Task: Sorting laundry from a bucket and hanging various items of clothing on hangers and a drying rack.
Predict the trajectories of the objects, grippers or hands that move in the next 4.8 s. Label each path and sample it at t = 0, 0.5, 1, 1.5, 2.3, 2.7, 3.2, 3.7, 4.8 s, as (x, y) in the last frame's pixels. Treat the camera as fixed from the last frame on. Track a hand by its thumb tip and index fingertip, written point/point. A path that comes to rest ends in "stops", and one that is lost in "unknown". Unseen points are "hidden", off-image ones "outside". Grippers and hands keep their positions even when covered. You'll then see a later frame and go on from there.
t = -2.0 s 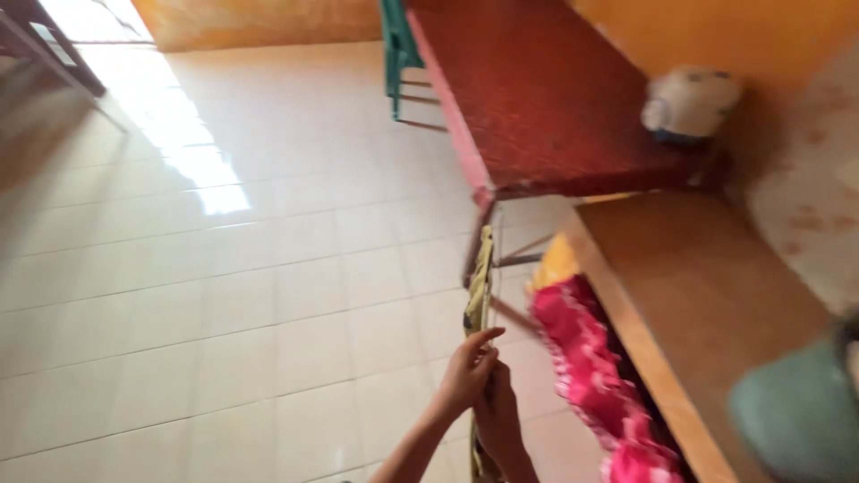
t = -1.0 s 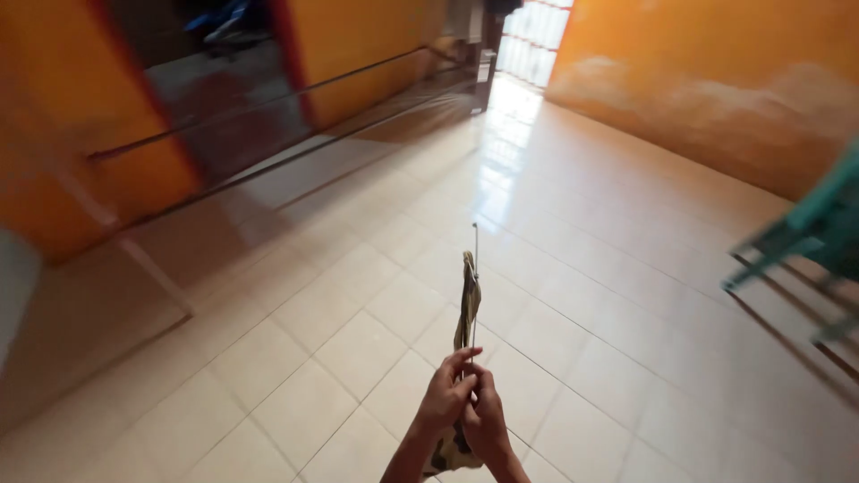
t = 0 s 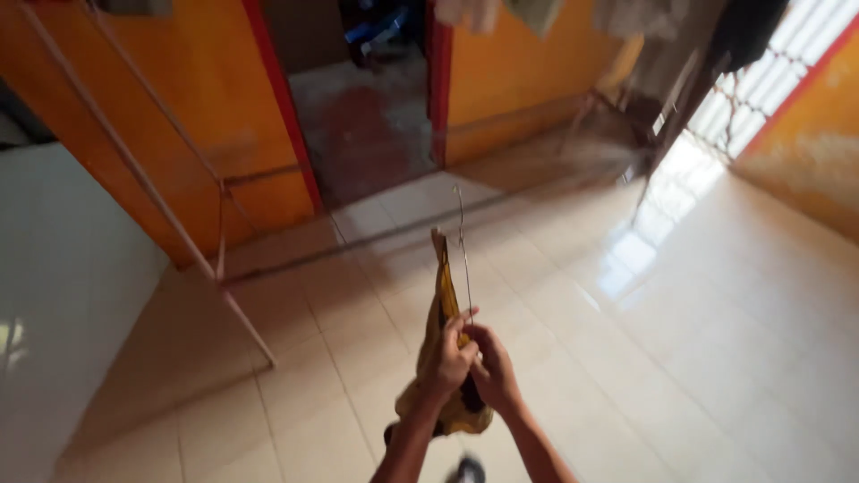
olive garment with black spots: (438, 342) (452, 230) (437, 141) (440, 44) outside outside outside outside hidden
thin wire hanger: (466, 262) (446, 133) (439, 55) outside outside outside outside hidden hidden
left hand: (475, 349)/(480, 314) (461, 196)/(461, 174) (446, 99)/(447, 81) outside outside outside outside (436, 42)/(435, 36) (541, 172)/(573, 184)
right hand: (472, 363)/(469, 335) (458, 202)/(452, 187) (445, 101)/(440, 91) outside outside outside outside (452, 57)/(439, 59) (570, 235)/(601, 251)

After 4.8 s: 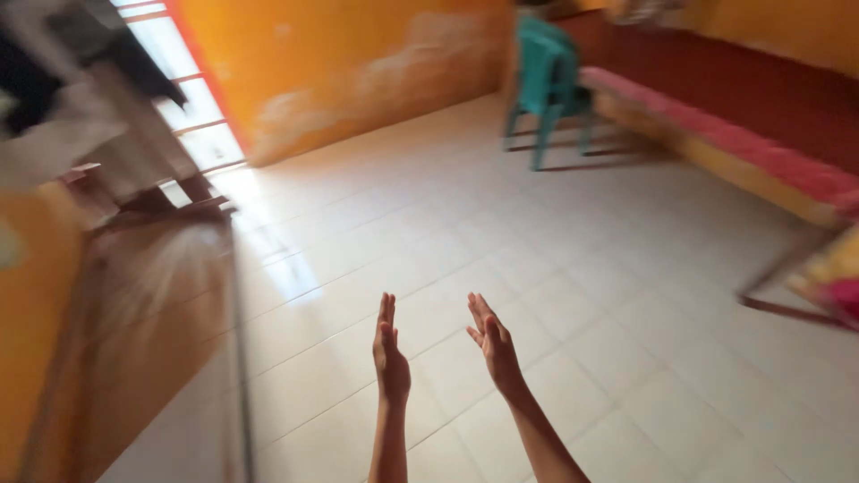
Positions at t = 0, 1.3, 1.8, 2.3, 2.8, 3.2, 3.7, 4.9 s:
left hand: (383, 328)/(385, 297) outside outside outside outside outside outside outside
right hand: (493, 318)/(481, 295) outside outside outside outside outside outside outside

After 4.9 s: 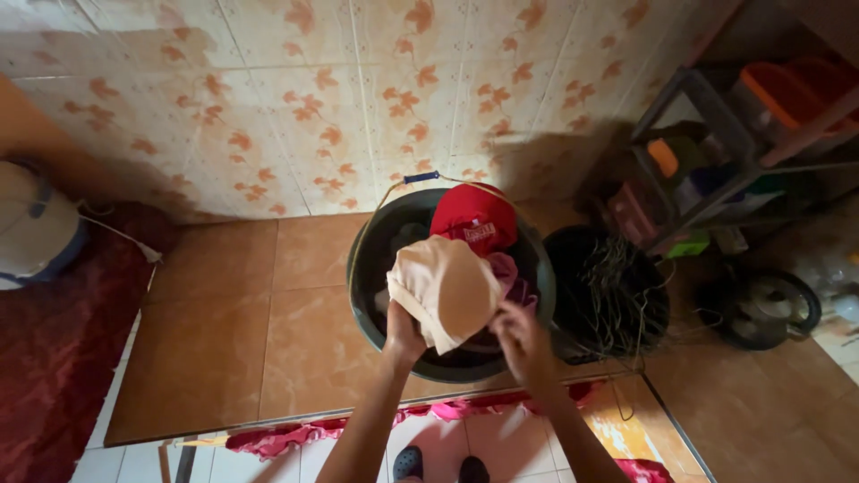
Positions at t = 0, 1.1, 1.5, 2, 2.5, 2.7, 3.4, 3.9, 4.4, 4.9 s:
cream camisole: (443, 288) (522, 303) (531, 368) (479, 437) outside outside outside outside (467, 452) outside
left hand: (397, 282)/(429, 270) (461, 308)/(472, 314) (515, 421)/(461, 342) (439, 454)/(434, 428) outside/(481, 435) (476, 469)/(484, 444) (463, 480)/(433, 462) (470, 431)/(485, 416) (393, 417)/(415, 398) (478, 468)/(476, 448)
right hand: (499, 327)/(500, 302) (551, 305)/(538, 278) (531, 362)/(535, 340) (537, 392)/(530, 404) (615, 465)/(569, 415) outside/(658, 438) outside/(562, 469) (571, 451)/(565, 418) (512, 449)/(500, 435) (518, 454)/(485, 433)

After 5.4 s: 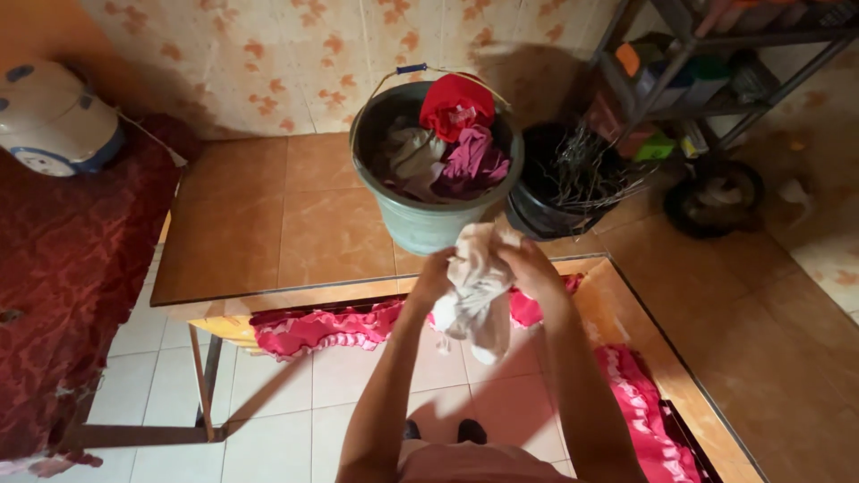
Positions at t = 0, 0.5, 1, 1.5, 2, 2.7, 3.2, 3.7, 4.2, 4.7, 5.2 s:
cream camisole: (478, 288) (451, 271) (460, 271) (475, 271) (453, 284) (431, 314) (462, 296) (425, 276) (456, 299) (458, 282) (509, 249)
left hand: (466, 265)/(471, 259) (439, 219)/(446, 210) (425, 254)/(409, 232) (454, 283)/(442, 284) (436, 231)/(433, 262) (379, 254)/(370, 233) (368, 241)/(381, 229) (338, 244)/(345, 233) (379, 243)/(390, 239) (480, 233)/(479, 210) (509, 208)/(505, 193)
right hand: (493, 242)/(480, 240) (478, 283)/(475, 258) (495, 245)/(478, 217) (482, 248)/(498, 210) (478, 273)/(496, 269) (487, 288)/(482, 290) (510, 261)/(504, 259) (550, 236)/(553, 219) (504, 250)/(501, 234) (494, 236)/(496, 222) (603, 173)/(610, 176)

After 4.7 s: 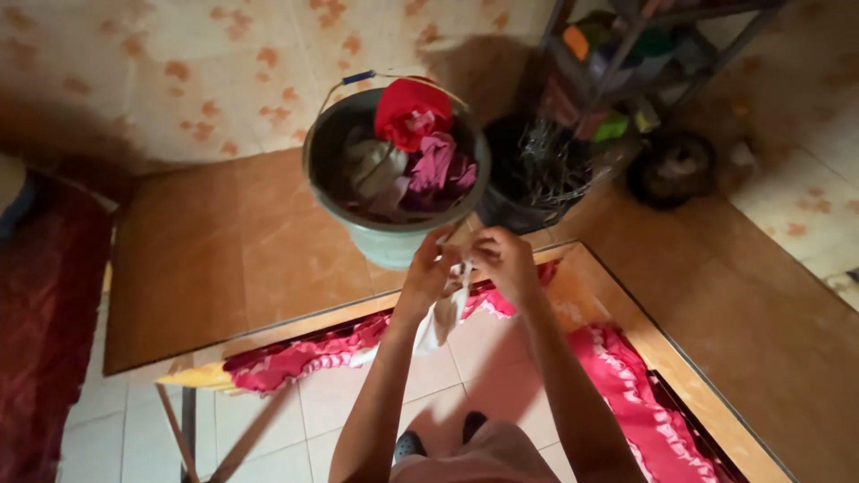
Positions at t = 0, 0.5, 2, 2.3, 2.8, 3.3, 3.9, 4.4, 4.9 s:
cream camisole: (443, 306) (490, 261) (462, 340) (452, 371) (469, 324) (455, 333) (472, 347) (450, 301) (449, 288)
white wire hanger: hidden (594, 157) (460, 314) (492, 295) (512, 275) (518, 264) (458, 268) (432, 260) (387, 269)
left hand: (458, 252)/(454, 226) (485, 219)/(477, 203) (483, 284)/(479, 281) (433, 270)/(443, 259) (403, 252)/(413, 242) (391, 245)/(399, 236) (475, 251)/(460, 255) (453, 234)/(447, 236) (396, 223)/(404, 223)
right hand: (473, 251)/(473, 235) (571, 165)/(578, 167) (543, 268)/(530, 291) (489, 298)/(483, 301) (511, 255)/(513, 266) (525, 242)/(524, 252) (598, 242)/(598, 235) (505, 223)/(513, 213) (530, 244)/(537, 246)

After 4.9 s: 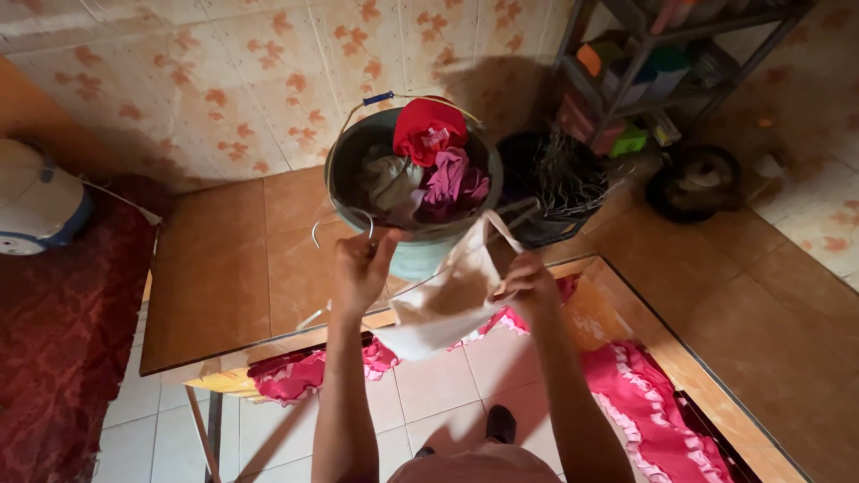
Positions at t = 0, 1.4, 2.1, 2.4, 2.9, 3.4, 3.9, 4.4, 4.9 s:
cream camisole: (450, 298) (456, 303) (480, 319) (447, 290) (446, 322) (435, 328) (463, 317) (465, 321) (413, 305)
white wire hanger: (383, 275) (467, 237) (502, 221) (481, 231) (481, 248) (483, 258) (480, 251) (452, 257) (379, 245)
left hand: (390, 232)/(399, 232) (397, 237)/(391, 228) (392, 294)/(397, 306) (367, 260)/(366, 267) (354, 281)/(362, 273) (382, 284)/(373, 272) (358, 262)/(358, 250) (422, 271)/(409, 280) (336, 273)/(322, 296)
right hand: (528, 256)/(535, 258) (483, 251)/(484, 245) (524, 205)/(519, 203) (506, 217)/(497, 218) (512, 222)/(506, 227) (526, 219)/(516, 233) (507, 217)/(501, 223) (464, 233)/(463, 230) (520, 192)/(500, 182)

